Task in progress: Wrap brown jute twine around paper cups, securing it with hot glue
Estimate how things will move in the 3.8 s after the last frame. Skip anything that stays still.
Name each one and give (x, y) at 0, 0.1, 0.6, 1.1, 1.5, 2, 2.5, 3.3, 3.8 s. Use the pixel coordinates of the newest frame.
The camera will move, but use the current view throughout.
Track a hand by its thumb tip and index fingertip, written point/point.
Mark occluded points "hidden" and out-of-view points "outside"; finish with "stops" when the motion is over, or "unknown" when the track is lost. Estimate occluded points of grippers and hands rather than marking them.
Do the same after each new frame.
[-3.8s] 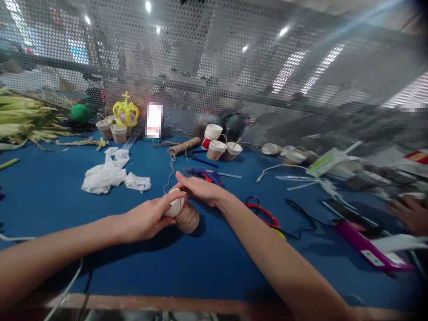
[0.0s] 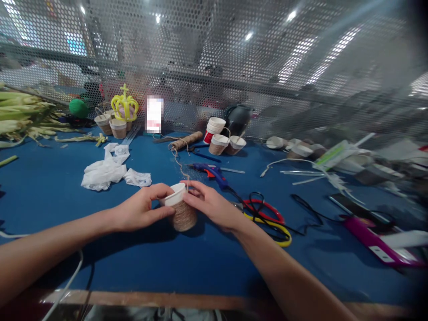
twine-wrapped paper cup: (181, 208) (181, 205) (171, 197) (173, 197) (173, 199) (171, 196) (168, 187) (166, 181) (163, 182)
red and yellow scissors: (259, 217) (259, 217) (259, 217) (259, 217) (259, 217) (259, 217) (241, 208) (212, 190) (207, 195)
blue corded hot glue gun: (213, 173) (213, 173) (213, 173) (214, 173) (219, 166) stops
left hand: (174, 208)/(177, 205) (174, 202)/(177, 194) (175, 193)/(185, 186) (181, 206)/(180, 187) (181, 208)/(179, 188) (181, 204)/(177, 185) (176, 190)/(176, 181) (172, 182)/(168, 177) (174, 188)/(166, 178)
right hand: (181, 195)/(178, 184) (183, 191)/(178, 184) (179, 187)/(178, 177) (219, 180)/(222, 176) (227, 175)/(230, 171) (272, 212)/(262, 207) (247, 218)/(236, 194) (196, 210)/(204, 183) (195, 207)/(204, 194)

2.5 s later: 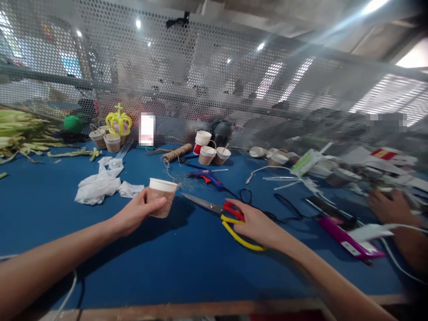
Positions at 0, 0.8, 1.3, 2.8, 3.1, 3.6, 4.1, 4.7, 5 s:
red and yellow scissors: (224, 212) (194, 197) (193, 202) (191, 203) stops
left hand: (168, 199)/(168, 192) (164, 192)/(161, 188) (166, 198)/(159, 189) (162, 190)/(158, 187) (163, 192)/(159, 191) (164, 194)/(158, 189) (158, 183)/(164, 188) (163, 190)/(163, 190) (161, 188)/(162, 188)
right hand: (235, 223)/(224, 201) (187, 218)/(193, 192) (187, 216)/(195, 202) (189, 215)/(197, 208) (187, 223)/(194, 204) (186, 218)/(194, 208) (188, 217)/(196, 204) (187, 217)/(194, 206) (188, 215)/(195, 208)

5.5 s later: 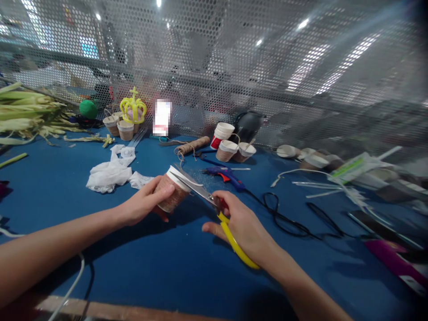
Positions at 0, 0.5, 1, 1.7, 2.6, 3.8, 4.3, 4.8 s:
left hand: (176, 185)/(178, 185) (173, 182)/(176, 183) (174, 185)/(178, 188) (170, 178)/(180, 186) (172, 182)/(178, 182) (173, 182)/(179, 185) (177, 189)/(178, 185) (172, 182)/(180, 188)
right hand: (200, 225)/(211, 203) (202, 216)/(214, 210) (201, 223)/(212, 202) (203, 217)/(215, 207) (203, 216)/(215, 211) (201, 218)/(213, 207) stops

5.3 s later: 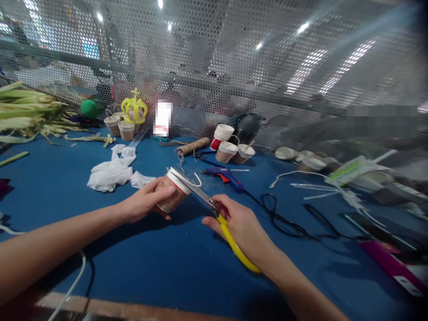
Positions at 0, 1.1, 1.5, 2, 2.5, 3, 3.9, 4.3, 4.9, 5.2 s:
left hand: (176, 187)/(180, 186) (176, 188)/(180, 189) (174, 186)/(181, 190) (176, 190)/(181, 186) (174, 185)/(180, 189) (175, 186)/(180, 187) (177, 187)/(180, 194) (163, 169)/(172, 162) (162, 168)/(163, 173) (167, 175)/(155, 181)

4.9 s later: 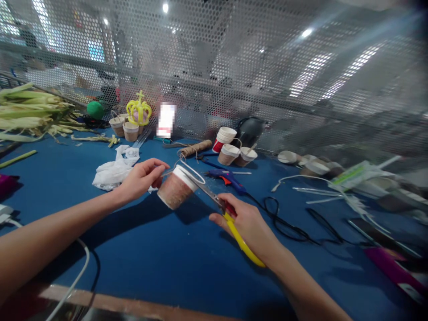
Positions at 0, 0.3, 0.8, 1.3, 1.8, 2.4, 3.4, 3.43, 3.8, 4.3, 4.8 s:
red and yellow scissors: (225, 212) (223, 212) (219, 213) (217, 215) stops
left hand: (166, 168)/(167, 173) (170, 176)/(159, 181) (178, 190)/(183, 187) (181, 197)/(182, 191) (180, 198)/(178, 187) (182, 202)/(179, 189) (180, 204)/(175, 191) (180, 204)/(175, 191) (180, 202)/(175, 187) (180, 206)/(174, 189) (181, 204)/(176, 186)
right hand: (207, 213)/(215, 206) (206, 212)/(215, 205) (201, 221)/(212, 204) (198, 224)/(210, 209) (200, 223)/(211, 211) (198, 223)/(211, 212) (198, 223)/(210, 212) (198, 223)/(211, 213) (199, 220)/(211, 215) (197, 225)/(208, 210) (199, 219)/(210, 213)

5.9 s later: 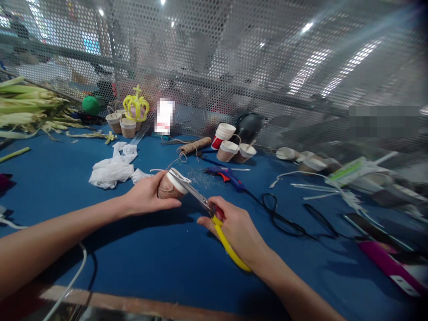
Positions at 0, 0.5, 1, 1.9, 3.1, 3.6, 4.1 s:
twine-wrapped paper cup: (172, 187) (171, 190) (172, 189) (173, 190) (159, 165) (161, 168) (173, 179)
red and yellow scissors: (213, 215) (213, 214) (213, 217) (220, 207) (231, 216) stops
white paper cup rim strip: hidden hidden hidden (194, 189) (174, 183) hidden hidden
left hand: (179, 202)/(173, 181) (177, 204)/(171, 189) (179, 204)/(171, 187) (178, 197)/(176, 186) (166, 170)/(159, 157) (168, 171)/(162, 160) (179, 194)/(176, 171)
right hand: (196, 218)/(207, 211) (195, 224)/(207, 210) (195, 220)/(207, 213) (217, 213)/(220, 202) (188, 204)/(183, 204) unknown

